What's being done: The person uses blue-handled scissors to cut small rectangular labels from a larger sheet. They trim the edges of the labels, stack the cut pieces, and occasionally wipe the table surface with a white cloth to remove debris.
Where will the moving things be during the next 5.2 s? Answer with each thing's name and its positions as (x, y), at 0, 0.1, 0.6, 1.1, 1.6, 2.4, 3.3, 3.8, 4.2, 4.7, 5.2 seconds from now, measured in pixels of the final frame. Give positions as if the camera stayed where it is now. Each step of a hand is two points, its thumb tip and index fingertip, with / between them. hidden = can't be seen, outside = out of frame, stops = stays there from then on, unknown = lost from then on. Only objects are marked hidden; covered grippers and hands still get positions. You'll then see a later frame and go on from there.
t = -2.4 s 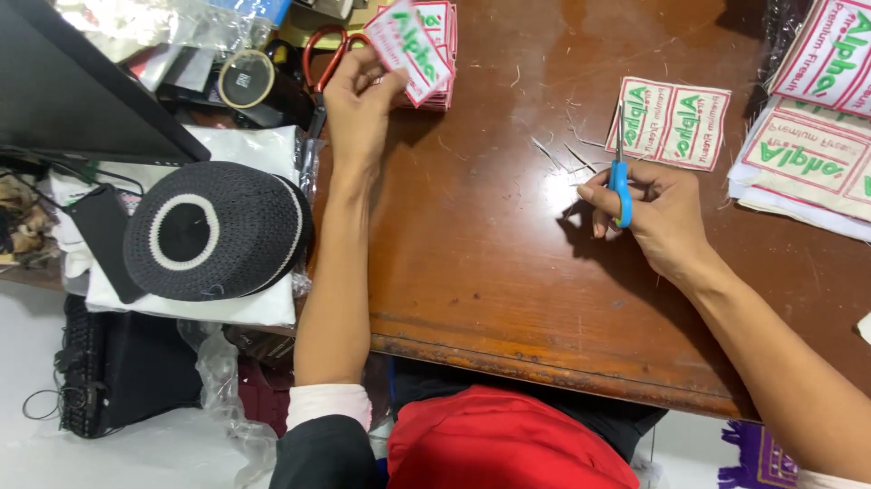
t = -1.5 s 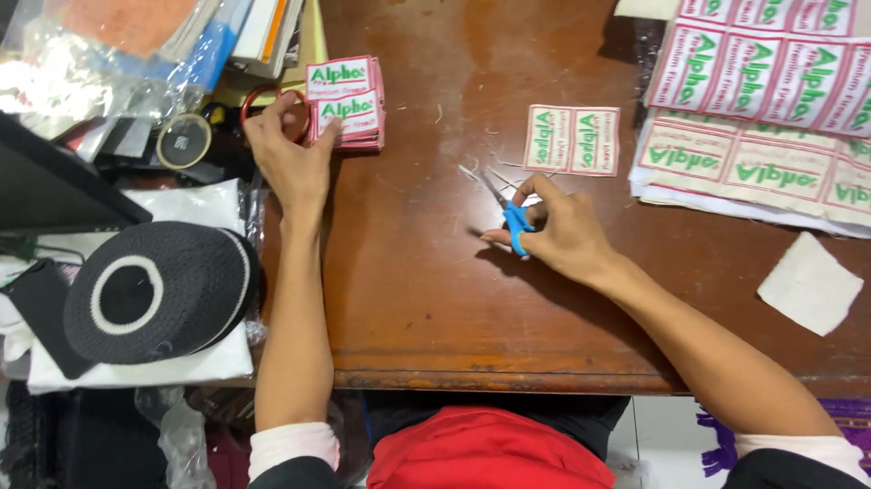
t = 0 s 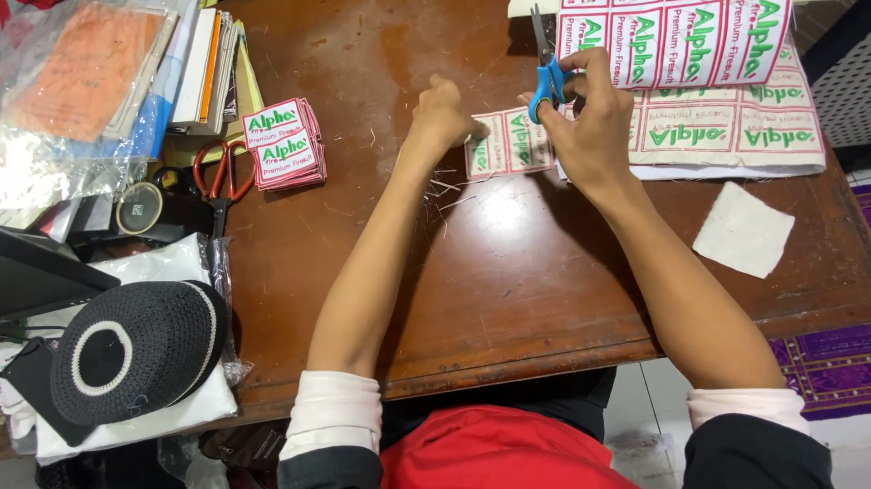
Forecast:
blue-handled scissors: (546, 71) (548, 73) (538, 91) (464, 176) (463, 175) (492, 128) (482, 151) (514, 120) (489, 132) (491, 130) (483, 142)
cream two-label fabric piece: (510, 144) (513, 146) (516, 145) (438, 105) (422, 113) (408, 128) (427, 147) (403, 126) (332, 115) (335, 118) (352, 120)
left hand: (488, 135)/(434, 83) (487, 135)/(443, 101) (497, 146)/(483, 143) (405, 110)/(407, 117) (387, 134)/(395, 134) (413, 173)/(379, 137) (449, 185)/(429, 177) (417, 171)/(397, 150) (351, 148)/(334, 144) (352, 150)/(337, 141) (364, 159)/(348, 139)
right hand: (520, 93)/(561, 74) (527, 92)/(564, 72) (540, 118)/(552, 96) (468, 191)/(470, 164) (464, 188)/(466, 163) (460, 149)/(493, 126) (448, 168)/(488, 143) (488, 139)/(518, 122) (482, 160)/(495, 136) (483, 159)/(500, 136) (471, 174)/(491, 145)

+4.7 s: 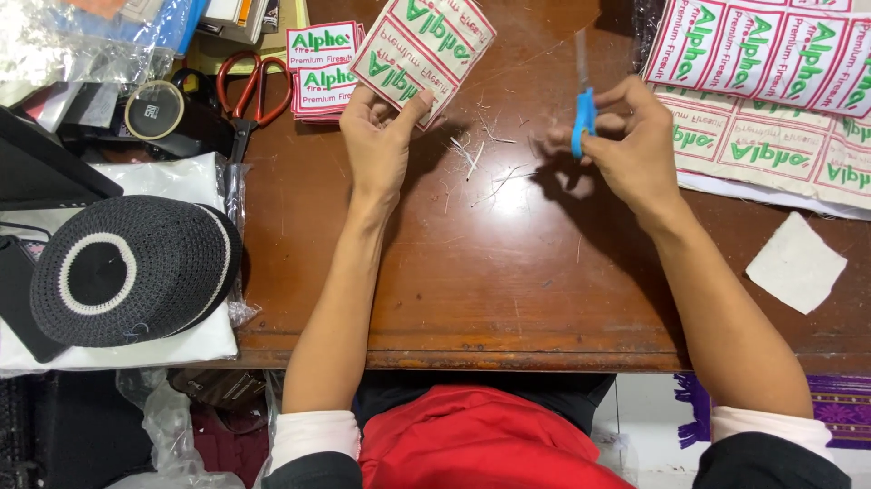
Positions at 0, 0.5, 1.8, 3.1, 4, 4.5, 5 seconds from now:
blue-handled scissors: (584, 106) (573, 117) (464, 197) (341, 123) (345, 120) (347, 119) (340, 121)
cream two-label fabric piece: (423, 52) (442, 59) (534, 141) (339, 40) (352, 54) (357, 54) (348, 65)
small white wiping cloth: (796, 262) (796, 262) (796, 262) outside (466, 30) (431, 63) (477, 166)
bunch of white thread scraps: (482, 160) (482, 160) (482, 160) (482, 160) (482, 160) (482, 160) (501, 203)
left hand: (429, 95)/(411, 80) (439, 108)/(424, 81) (502, 147)/(505, 152) (313, 62)/(326, 47) (321, 60)/(330, 47) (325, 60)/(336, 50) (313, 62)/(331, 58)
right hand: (563, 136)/(593, 114) (549, 150)/(582, 122) (566, 182)/(570, 171) outside unknown

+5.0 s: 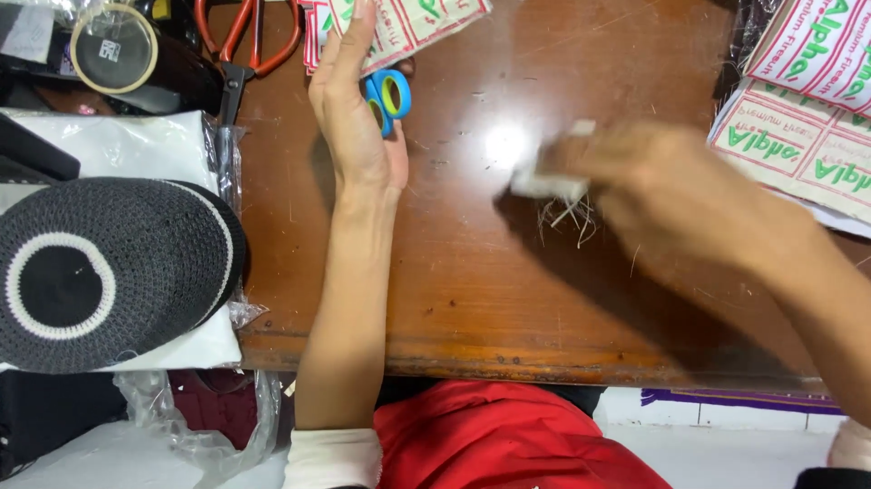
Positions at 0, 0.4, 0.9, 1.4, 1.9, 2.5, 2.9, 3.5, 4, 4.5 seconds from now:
blue-handled scissors: (386, 98) (361, 89) (363, 89) (367, 92) (392, 98) (397, 104) (407, 104) (416, 111) (426, 113) (433, 116)
cream two-label fabric piece: (406, 19) outside (366, 6) (377, 1) (406, 15) (412, 8) outside outside (448, 5) (454, 11)
small white wiping cloth: (551, 170) outside (542, 81) (527, 96) (717, 203) (692, 275) (690, 229) (850, 304) (764, 332) (652, 315)
bunch of white thread scraps: (568, 213) (578, 204) (578, 204) (578, 204) (578, 204) (637, 283) (637, 289) (719, 308) (842, 324) (842, 324)
left hand: (361, 14)/(378, 4) (327, 1)/outside (327, 10)/outside (340, 12)/outside (373, 12)/outside (380, 12)/outside (403, 16)/outside (417, 23)/outside (432, 27)/(423, 17) (440, 29)/(430, 17)
right hand: (596, 179)/(532, 175) (482, 1)/outside (610, 61)/(624, 77) (559, 106)/(512, 108) (719, 202)/(686, 169) (711, 250)/(657, 231) (680, 216)/(619, 182) (781, 306)/(743, 287) (710, 301)/(667, 270) (603, 315)/(587, 309)

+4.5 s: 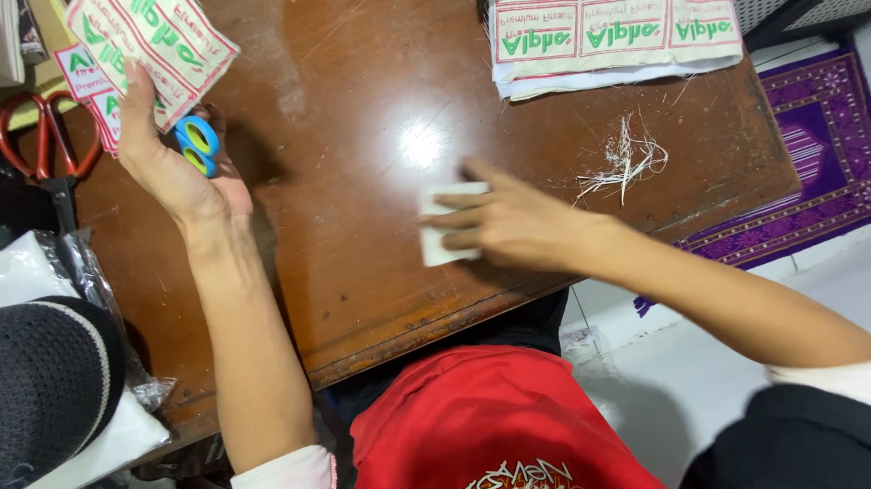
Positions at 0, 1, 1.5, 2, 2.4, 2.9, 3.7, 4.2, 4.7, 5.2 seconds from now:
blue-handled scissors: (197, 143) (207, 140) (210, 139) (270, 139) (366, 155) (339, 146) (360, 154) (356, 167) (371, 143) (395, 115)
cream two-label fabric piece: (152, 49) (168, 48) (175, 46) (260, 46) (385, 74) (337, 46) (200, 3) (207, 38) (209, 50) (232, 52)
small white wiping cloth: (450, 223) (625, 178) (704, 113) (726, 111) (695, 137) stops
left hand: (138, 69)/(143, 63) (152, 67)/(160, 59) (155, 62)/(168, 56) (239, 63)/(226, 35) (357, 90)/(361, 88) (328, 82)/(328, 80) (207, 50)/(192, 47) (234, 100)/(189, 84) (232, 99)/(198, 86) (255, 114)/(221, 82)
right hand: (468, 246)/(454, 248) (665, 203)/(613, 195) (723, 116)/(751, 116) (725, 141)/(742, 114) (664, 108)/(665, 69) (353, 150)/(358, 131) (369, 173)/(372, 165) (350, 204)/(361, 194) (382, 155)/(375, 129) (389, 171)/(375, 137)

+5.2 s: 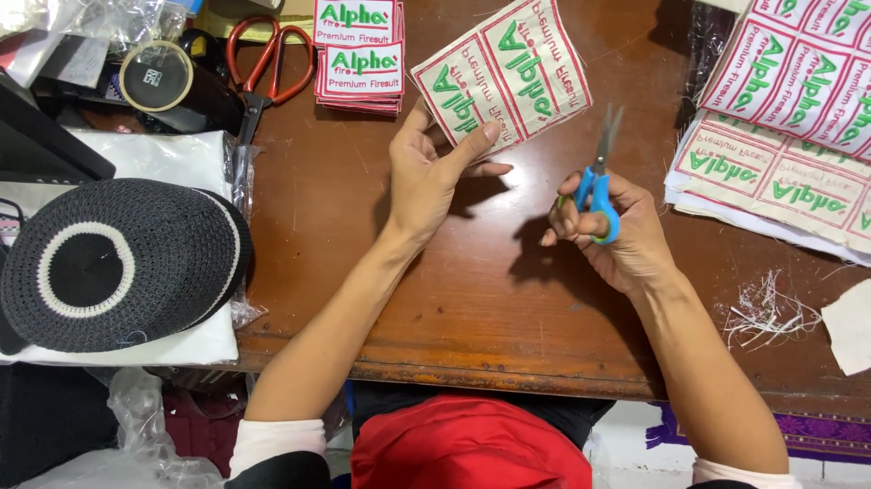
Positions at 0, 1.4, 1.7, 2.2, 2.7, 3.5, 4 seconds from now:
blue-handled scissors: (597, 183) (555, 226) (558, 226) (560, 225) (560, 226) (560, 223) (552, 229)
cream two-label fabric piece: (502, 76) (531, 104) (546, 119) (546, 126) (543, 127) (537, 124) (532, 129)
left hand: (493, 133)/(470, 92) (526, 165)/(499, 112) (542, 177)/(518, 121) (540, 178)/(514, 119) (540, 178)/(511, 121) (538, 175)/(514, 134) (523, 171)/(505, 130)
right hand: (565, 227)/(563, 192) (523, 261)/(536, 238) (525, 260)/(538, 236) (526, 263)/(545, 238) (523, 259)/(544, 236) (522, 257)/(550, 239) (522, 269)/(536, 242)

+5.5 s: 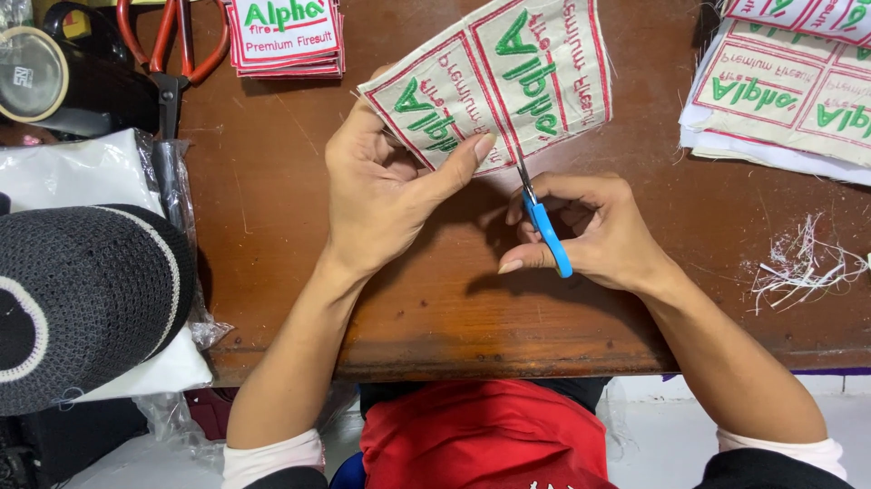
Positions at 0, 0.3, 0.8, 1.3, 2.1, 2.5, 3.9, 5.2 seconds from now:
cream two-label fabric piece: (490, 86) (490, 88) (489, 88) (493, 91) (492, 90) (493, 93) (499, 95) (506, 102)
left hand: (485, 148)/(449, 82) (485, 148)/(441, 77) (483, 147)/(447, 89) (486, 152)/(451, 88) (486, 149)/(447, 82) (487, 151)/(449, 92) (493, 157)/(464, 97) (501, 165)/(476, 102)

